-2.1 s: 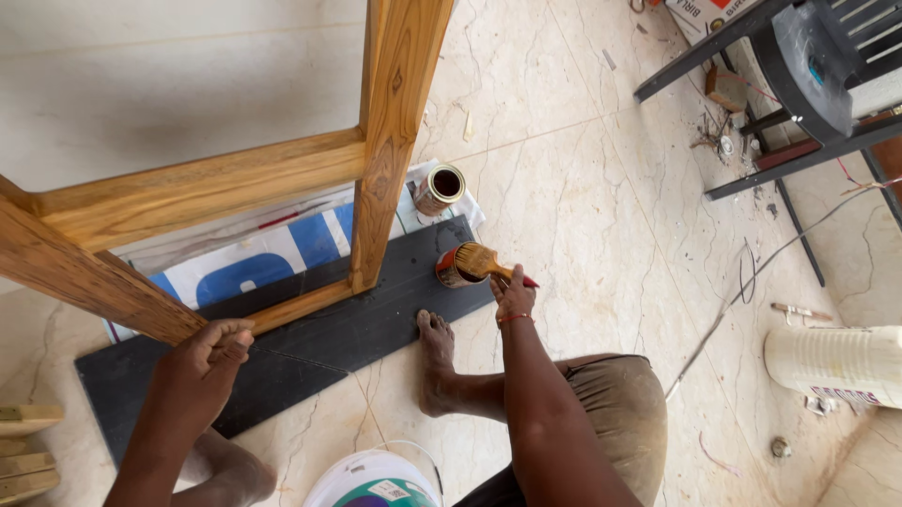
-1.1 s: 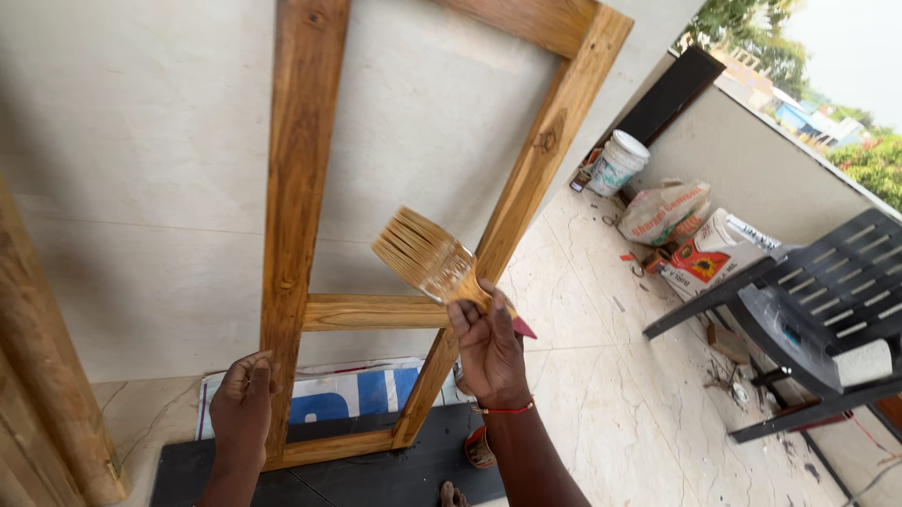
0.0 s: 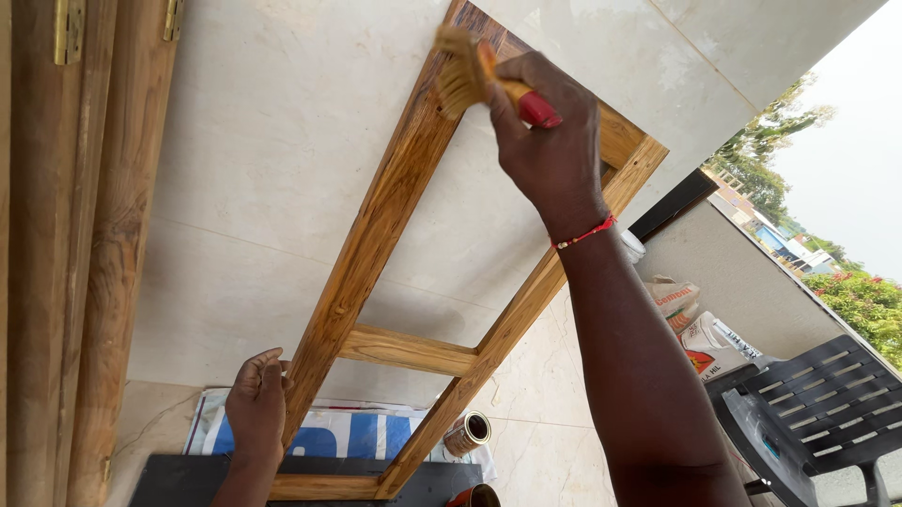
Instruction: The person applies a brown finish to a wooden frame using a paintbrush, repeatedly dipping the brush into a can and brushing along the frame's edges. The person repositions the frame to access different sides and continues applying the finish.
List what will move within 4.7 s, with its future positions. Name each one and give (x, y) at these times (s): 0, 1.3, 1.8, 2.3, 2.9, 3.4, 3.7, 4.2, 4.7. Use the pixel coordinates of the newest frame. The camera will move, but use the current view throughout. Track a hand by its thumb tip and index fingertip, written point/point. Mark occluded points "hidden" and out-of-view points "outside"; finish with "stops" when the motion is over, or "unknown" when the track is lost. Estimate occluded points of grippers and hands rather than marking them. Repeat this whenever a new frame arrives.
paintbrush with red-tipped handle: (486, 77) (466, 97) (355, 279) (390, 216) (325, 405) (304, 419) outside (324, 428) hidden
left hand: (279, 364)/(286, 353) (287, 365)/(294, 357) (284, 364)/(291, 355) (272, 365)/(279, 354) (259, 364)/(262, 351) (265, 365)/(268, 351) (268, 367)/(271, 353) (274, 365)/(278, 352) (273, 355)/(279, 344)
right hand: (483, 99)/(491, 88) (447, 147)/(460, 123) (365, 298)/(365, 280) (390, 257)/(395, 236) (323, 418)/(326, 401) (315, 461)/(308, 441) outside/(285, 502) (321, 462)/(322, 447) outside

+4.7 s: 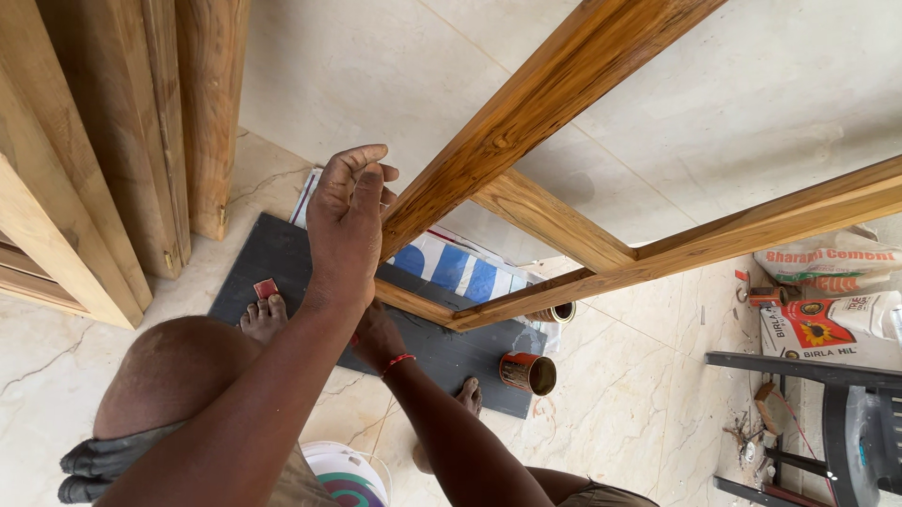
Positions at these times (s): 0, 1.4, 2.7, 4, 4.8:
paintbrush with red-tipped handle: hidden hidden (561, 373) (556, 400) outside
left hand: (380, 168)/(390, 154) (392, 170)/(404, 160) (472, 330)/(461, 314) (447, 331)/(439, 314) (439, 314)/(430, 302)
right hand: (356, 327)/(348, 307) (309, 340)/(307, 316) (568, 372)/(569, 377) (576, 416)/(565, 407) (873, 375)/outside

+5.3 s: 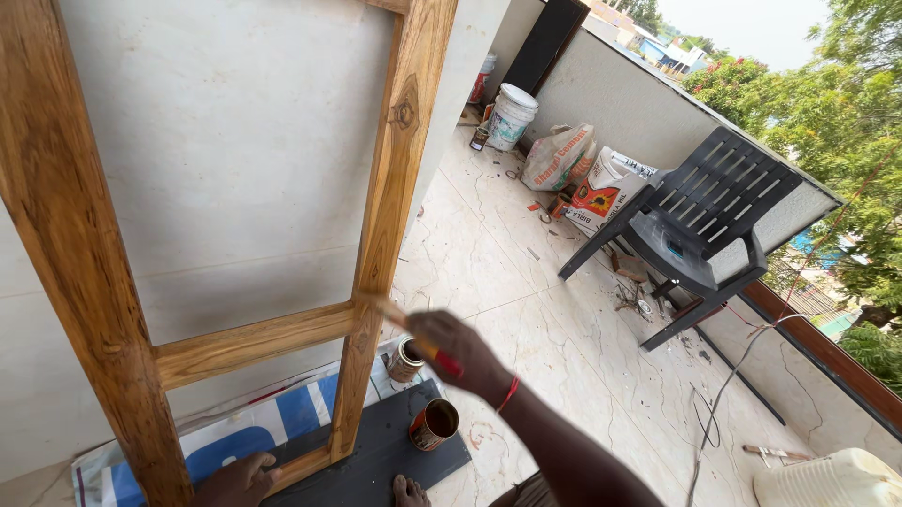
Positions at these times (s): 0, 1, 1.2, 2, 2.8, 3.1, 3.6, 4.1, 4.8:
paintbrush with red-tipped handle: (404, 327) outside outside (385, 259) (372, 387) (367, 377) (346, 454) (349, 443) (343, 456)
right hand: (411, 345)/(409, 330) (479, 29)/(487, 9) (483, 41)/(496, 21) (397, 285)/(399, 271) (381, 400)/(374, 392) (386, 410)/(374, 398) (371, 471)/(349, 465) (373, 474)/(358, 466) (367, 476)/(349, 472)

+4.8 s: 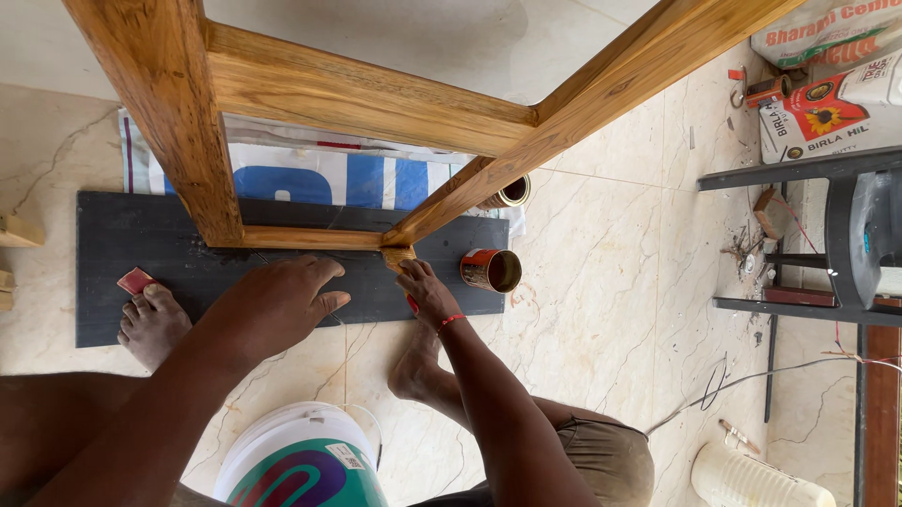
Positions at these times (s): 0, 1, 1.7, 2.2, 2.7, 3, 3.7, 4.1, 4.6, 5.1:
paintbrush with red-tipped handle: (403, 268) (480, 253) (522, 264) (517, 265) (511, 295) stops
wooden window frame: (369, 99) (369, 99) (369, 99) (369, 99) (369, 99) (389, 140) (384, 170) (378, 213) (392, 285) (354, 333)
left hand: (346, 299)/(332, 270) (348, 298)/(337, 268) (351, 300)/(339, 272) (364, 295)/(351, 268) (281, 230)/(252, 144) unknown
right hand: (414, 295)/(400, 282) (474, 294)/(474, 283) (498, 284)/(512, 273) (487, 293)/(506, 266) (778, 193)/(723, 144) outside outside outside outside outside

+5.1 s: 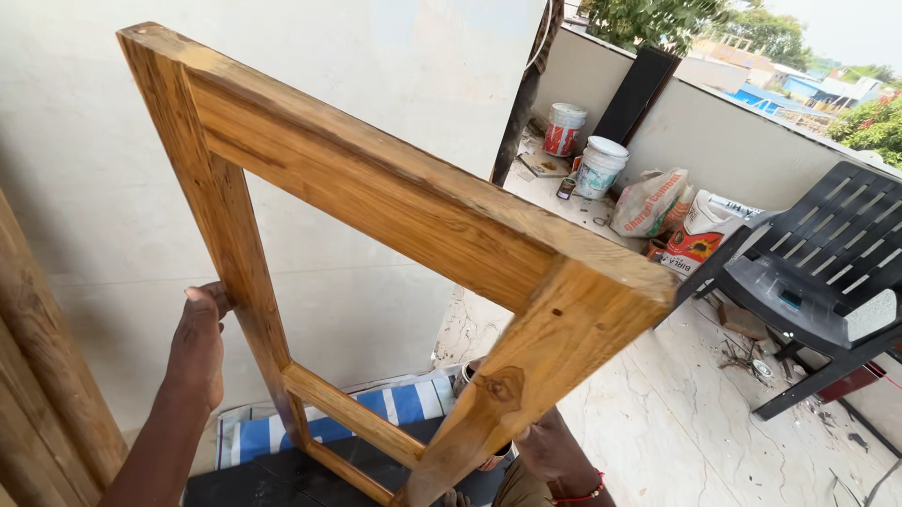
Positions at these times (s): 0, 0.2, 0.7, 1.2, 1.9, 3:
wooden window frame: (355, 415) (354, 392) (332, 370) (334, 300) (372, 346) (341, 325)
left hand: (195, 278)/(235, 273) (198, 269)/(244, 269) (234, 240)/(283, 254) (282, 231)/(318, 240) (323, 223)/(361, 239) (427, 287)/(394, 231)
right hand: (520, 422)/(492, 368) (499, 415)/(469, 371) (434, 443)/(441, 382) (419, 430)/(426, 406) (435, 428)/(448, 394) (371, 447)/(419, 387)

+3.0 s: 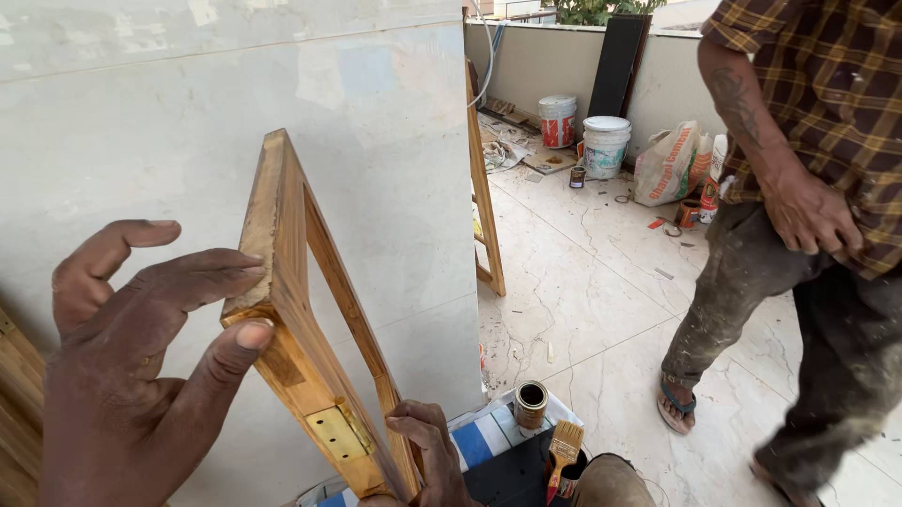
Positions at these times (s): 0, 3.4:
wooden window frame: (345, 380) (328, 428)
right hand: (362, 486)/(397, 417) (401, 259)/(404, 246)

